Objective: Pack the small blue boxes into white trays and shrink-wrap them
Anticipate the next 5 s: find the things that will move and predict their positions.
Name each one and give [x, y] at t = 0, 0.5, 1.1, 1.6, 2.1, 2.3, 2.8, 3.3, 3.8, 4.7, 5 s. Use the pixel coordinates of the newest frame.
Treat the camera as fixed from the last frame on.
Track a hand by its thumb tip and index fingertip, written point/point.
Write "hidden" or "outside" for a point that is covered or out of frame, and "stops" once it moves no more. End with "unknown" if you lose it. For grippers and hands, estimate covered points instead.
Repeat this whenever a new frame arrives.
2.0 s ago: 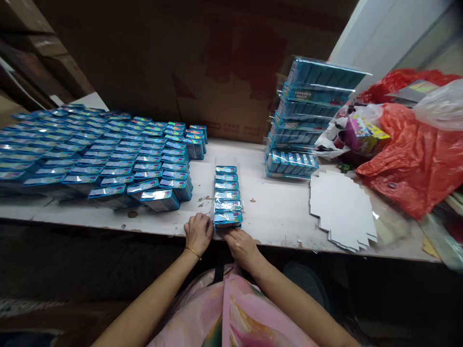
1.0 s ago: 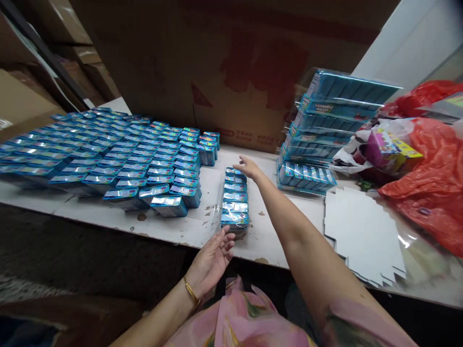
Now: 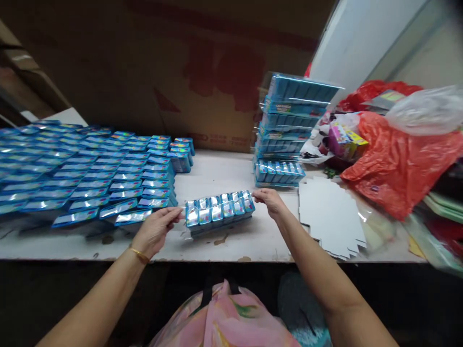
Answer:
wrapped tray of blue boxes: [219, 211] [284, 157] [289, 157] stops
white and blue folding cardboard tray: [330, 214] [330, 214] [333, 203] [335, 210] [332, 224] [323, 226] [258, 245] [214, 222] [225, 224] stops
left hand: [181, 210]/[182, 213] [259, 137]/[256, 140] [254, 170]/[249, 170] [226, 248]/[227, 242] [228, 274]/[232, 268] [238, 278]/[241, 271] [217, 265]/[216, 240] [207, 263]/[214, 248] [211, 256]/[212, 260] [225, 249]/[220, 249] [227, 250]/[225, 251]
right hand: [251, 193]/[253, 197] [320, 140]/[325, 147] [311, 227]/[316, 207] [327, 237]/[325, 237] [320, 246]/[319, 248] [305, 250]/[305, 251] [231, 267]/[232, 272] [238, 275]/[233, 250] [229, 279]/[220, 270] [228, 247]/[226, 247] [243, 251]/[238, 235]

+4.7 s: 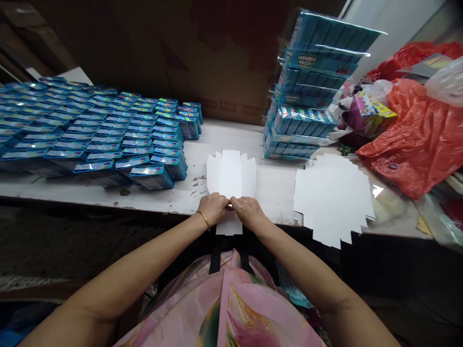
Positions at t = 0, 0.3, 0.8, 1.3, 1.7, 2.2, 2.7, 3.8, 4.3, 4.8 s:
white and blue folding cardboard tray: [231, 183] [232, 184] [235, 182] [234, 177] [233, 177] [232, 177] [231, 177] [230, 184] [227, 191] [227, 214]
left hand: [231, 206]/[226, 207] [233, 207]/[231, 208] [232, 207]/[231, 209] [237, 207]/[236, 210] [229, 208]/[235, 208] [231, 206]/[235, 202] [230, 206]/[234, 196] [230, 220]/[228, 220] [224, 166]/[218, 158] [218, 181]/[219, 183]
right hand: [234, 204]/[232, 205] [249, 207]/[245, 192] [238, 228]/[247, 198] [241, 218]/[239, 206] [245, 206]/[245, 197] [242, 211]/[240, 201] [238, 210]/[238, 200] [257, 189]/[251, 183] [245, 170]/[248, 169] [240, 181]/[231, 180]

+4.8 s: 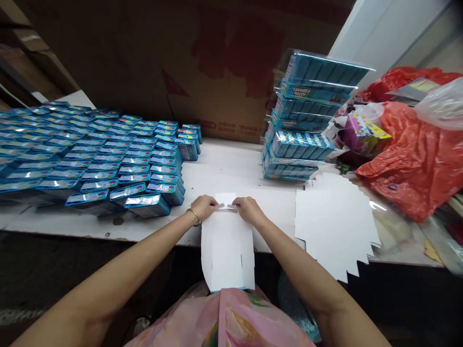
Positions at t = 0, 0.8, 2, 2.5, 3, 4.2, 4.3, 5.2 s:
white and blue folding cardboard tray: [227, 245] [226, 247] [228, 228] [233, 202] [232, 210] [231, 219] [230, 220] [230, 225]
left hand: [218, 208]/[219, 209] [219, 210]/[219, 205] [223, 226]/[224, 203] [221, 214]/[229, 204] [234, 218]/[227, 221] [216, 201]/[219, 196] [214, 203]/[219, 204] [216, 211]/[216, 210]

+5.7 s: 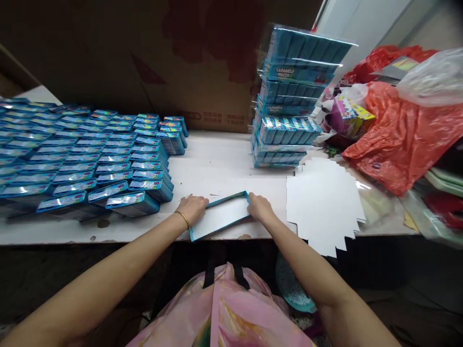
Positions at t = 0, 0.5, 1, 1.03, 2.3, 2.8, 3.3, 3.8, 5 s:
white and blue folding cardboard tray: [220, 216] [205, 210] [196, 207] [196, 207] [190, 214] [171, 214] [171, 214] [173, 231] [179, 209]
pair of small blue boxes: [150, 185] [150, 185] [143, 187] [143, 187] [195, 182] stops
pair of small blue boxes: [122, 199] [122, 199] [122, 199] [122, 199] [122, 199] [120, 205] [106, 211] [179, 204] [202, 203]
left hand: [204, 209]/[206, 208] [193, 212]/[192, 199] unknown
right hand: [252, 204]/[250, 200] [209, 173]/[211, 168] [153, 201]/[143, 175] [155, 201]/[144, 175] [195, 194]/[191, 167] [132, 214]/[124, 202] [107, 220]/[84, 198] [181, 220]/[171, 183] [161, 148]/[165, 135]

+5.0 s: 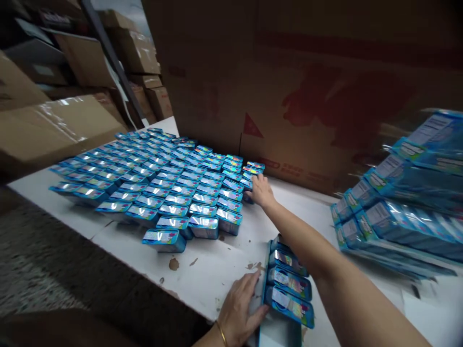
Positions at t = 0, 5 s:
white and blue folding cardboard tray: [281, 313] [293, 315]
pair of small blue boxes: [248, 185] outside

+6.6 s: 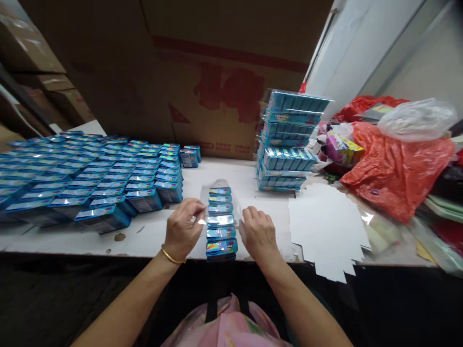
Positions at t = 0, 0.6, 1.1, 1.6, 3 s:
white and blue folding cardboard tray: [221, 236] [221, 236] [221, 236] [218, 244] [218, 227]
pair of small blue boxes: [220, 215] [220, 215] [220, 215] [218, 226] [216, 208]
pair of small blue boxes: [221, 242] [221, 242] [221, 242] [220, 258] [218, 235]
clear shrink-wrap bag: [221, 204] [217, 124] [221, 181] [218, 187] [215, 177]
left hand: [201, 210]/[205, 208] [194, 158]/[193, 155] [209, 193]/[209, 189] [206, 201]/[208, 202] [202, 197]/[203, 196]
right hand: [245, 219]/[245, 222] [244, 159]/[250, 149] [233, 190]/[231, 192] [233, 200]/[231, 202] [232, 195]/[228, 193]

